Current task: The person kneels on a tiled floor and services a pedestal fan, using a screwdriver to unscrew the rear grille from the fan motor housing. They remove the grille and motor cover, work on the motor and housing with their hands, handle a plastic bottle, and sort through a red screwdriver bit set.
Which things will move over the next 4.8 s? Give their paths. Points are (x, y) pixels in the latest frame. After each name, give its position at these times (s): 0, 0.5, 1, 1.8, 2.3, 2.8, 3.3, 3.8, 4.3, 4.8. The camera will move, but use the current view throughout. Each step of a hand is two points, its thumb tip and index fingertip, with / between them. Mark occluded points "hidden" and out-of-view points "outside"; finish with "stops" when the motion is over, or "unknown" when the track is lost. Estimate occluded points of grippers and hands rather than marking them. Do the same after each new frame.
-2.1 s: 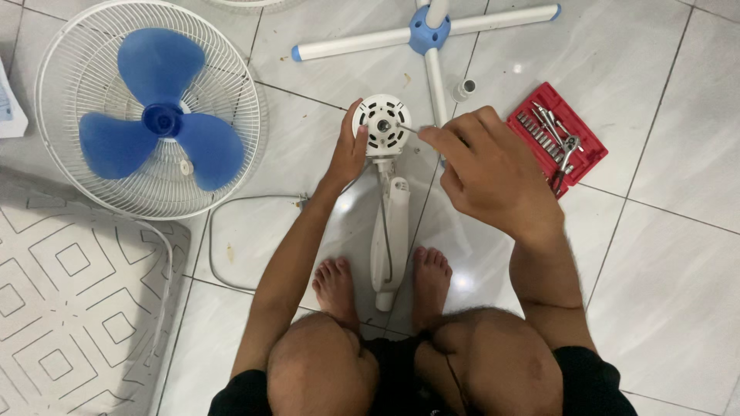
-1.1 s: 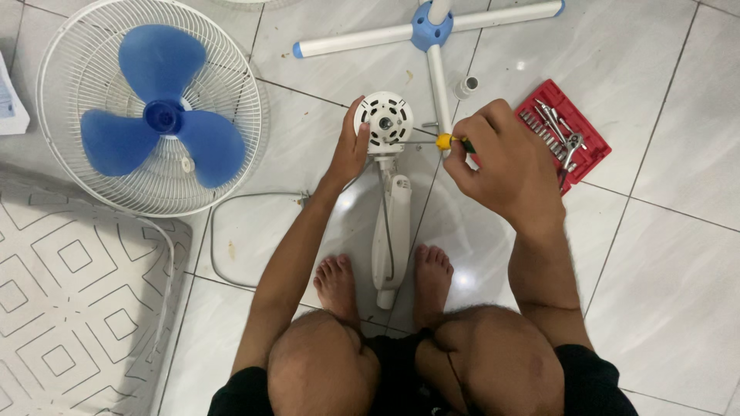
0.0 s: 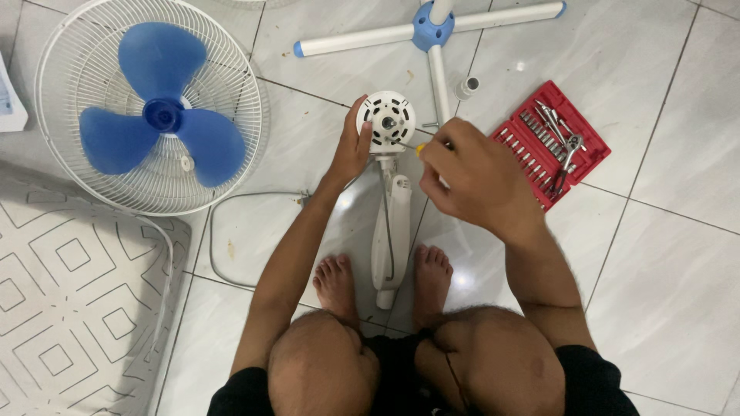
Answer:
yellow and green screwdriver: (421, 150) (411, 145) (419, 150) (417, 146) (426, 150) (414, 151) (406, 147) (436, 161) (414, 137) (409, 142)
right hand: (429, 166)/(430, 157) (414, 154)/(420, 145) (426, 160)/(423, 141) (414, 163)/(417, 121) (437, 147)/(423, 116) (410, 176)/(414, 128) (439, 173)/(410, 140) (418, 142)/(449, 155) (413, 154)/(430, 122) (405, 156)/(403, 123)

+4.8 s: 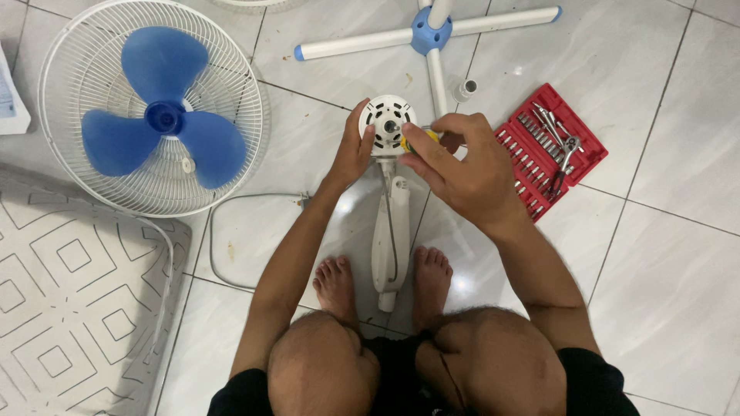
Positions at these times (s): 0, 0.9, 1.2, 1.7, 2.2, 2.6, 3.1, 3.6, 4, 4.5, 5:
yellow and green screwdriver: (408, 142) (409, 141) (415, 151) (404, 148) (422, 157) (427, 153) (425, 150) (423, 151) (423, 151) (421, 135) (429, 130)
right hand: (404, 156)/(403, 123) (408, 162)/(413, 115) (436, 168)/(404, 128) (428, 172)/(404, 143) (429, 169)/(418, 143) (434, 154)/(448, 124) (427, 152)/(426, 126) (435, 182)/(420, 159) (442, 175)/(428, 149) (436, 144)/(438, 128) (441, 139)/(447, 124)

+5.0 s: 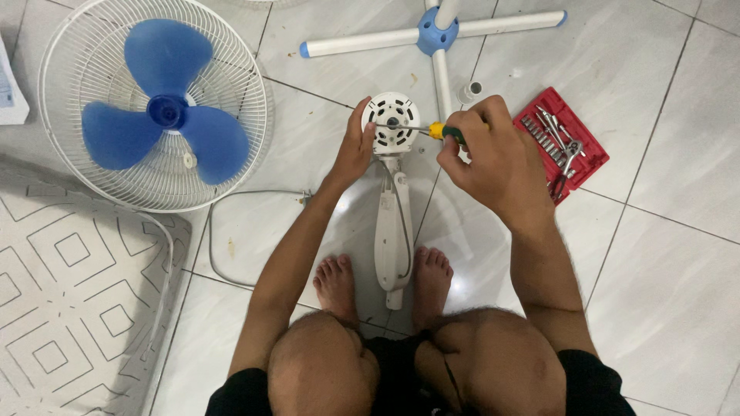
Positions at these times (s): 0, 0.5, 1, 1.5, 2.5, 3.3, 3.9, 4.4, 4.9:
yellow and green screwdriver: (436, 131) (434, 130) (403, 132) (401, 133) (405, 128) (394, 122) (413, 124) (413, 126) (417, 131)
right hand: (448, 140)/(455, 124) (446, 138)/(453, 124) (413, 164)/(394, 141) (420, 152)/(401, 114) (417, 135)/(408, 102) (401, 145)/(402, 103) (405, 141)/(433, 77) (413, 138)/(416, 96) (429, 160)/(405, 124)

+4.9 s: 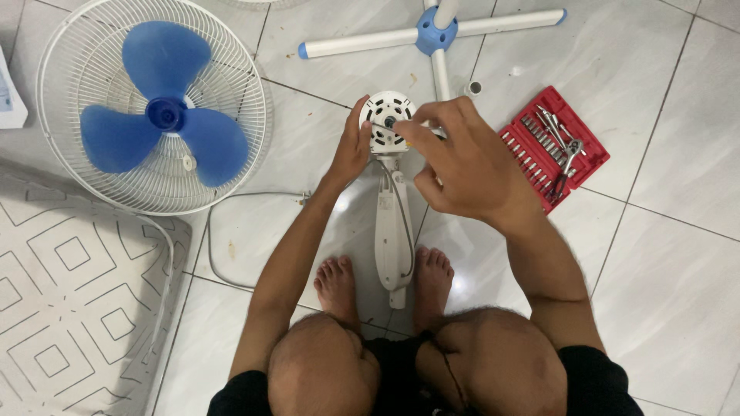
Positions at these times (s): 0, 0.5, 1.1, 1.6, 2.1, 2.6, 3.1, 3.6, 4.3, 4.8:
yellow and green screwdriver: (416, 132) (420, 135) (470, 130) (449, 131) (442, 132) (445, 129) (440, 131) (424, 141) (432, 139) (436, 145)
right hand: (428, 161)/(405, 125) (434, 164)/(408, 142) (480, 118)/(501, 115) (456, 116)/(479, 114) (452, 115)/(472, 116) (452, 116)/(475, 116) (445, 118)/(466, 117) (409, 158)/(433, 115) (446, 140)/(437, 109) (446, 140)/(436, 118)

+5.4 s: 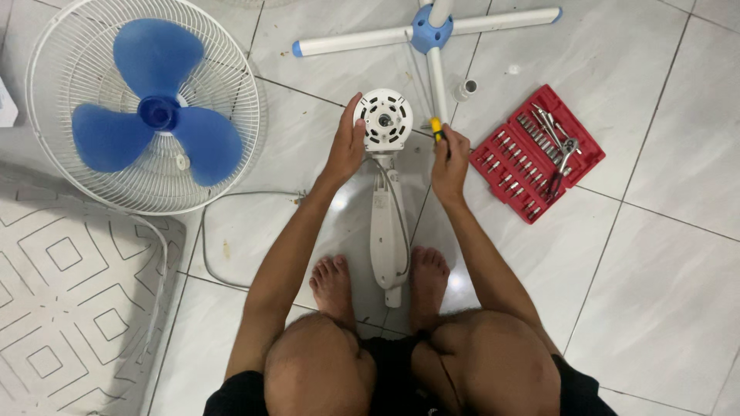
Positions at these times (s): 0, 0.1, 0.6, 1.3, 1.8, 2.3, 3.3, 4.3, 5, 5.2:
yellow and green screwdriver: (435, 122) (418, 132) (411, 151) stops
left hand: (362, 119)/(359, 94) (363, 120)/(358, 95) (382, 163)/(360, 92) (386, 154)/(358, 90) (387, 155)/(360, 93) (381, 152)/(361, 90) (376, 117)/(365, 90) (367, 117)/(367, 101) (355, 102)/(364, 102) (356, 105)/(366, 103)
right hand: (441, 134)/(444, 115) (420, 139)/(424, 121) (394, 160)/(403, 105) (385, 151)/(378, 98) (389, 153)/(383, 105) (387, 153)/(367, 111) (397, 94)/(398, 74) (388, 101)/(399, 92) (401, 96)/(403, 104) (400, 94)/(399, 104)

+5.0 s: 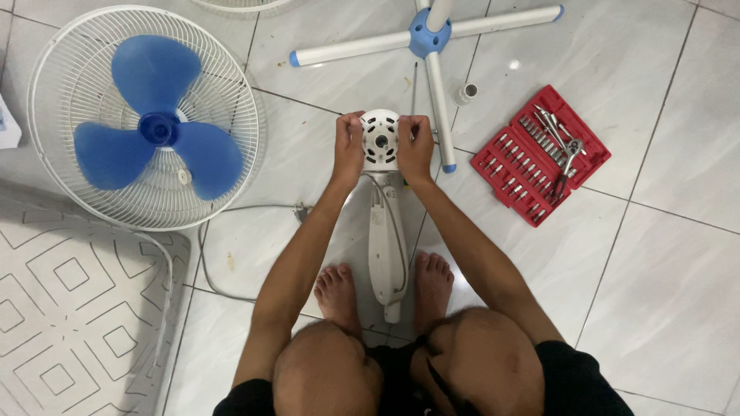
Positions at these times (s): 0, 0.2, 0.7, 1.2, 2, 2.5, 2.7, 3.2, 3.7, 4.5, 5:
left hand: (354, 110)/(364, 109) (355, 113)/(366, 110) (369, 112)/(367, 106) (364, 110)/(368, 90) (372, 96)/(379, 98) (352, 114)/(349, 104) (360, 126)/(356, 110) (352, 114)/(355, 99) (352, 118)/(352, 103) (357, 127)/(351, 108) (375, 164)/(352, 149)
right hand: (400, 103)/(402, 111) (399, 101)/(399, 111) (397, 99)/(394, 106) (395, 110)/(398, 105) (390, 97)/(392, 102) (392, 98)/(396, 103) (395, 100)/(399, 111) (391, 95)/(397, 107) (391, 95)/(397, 108) (387, 93)/(391, 112) (395, 105)/(398, 118)

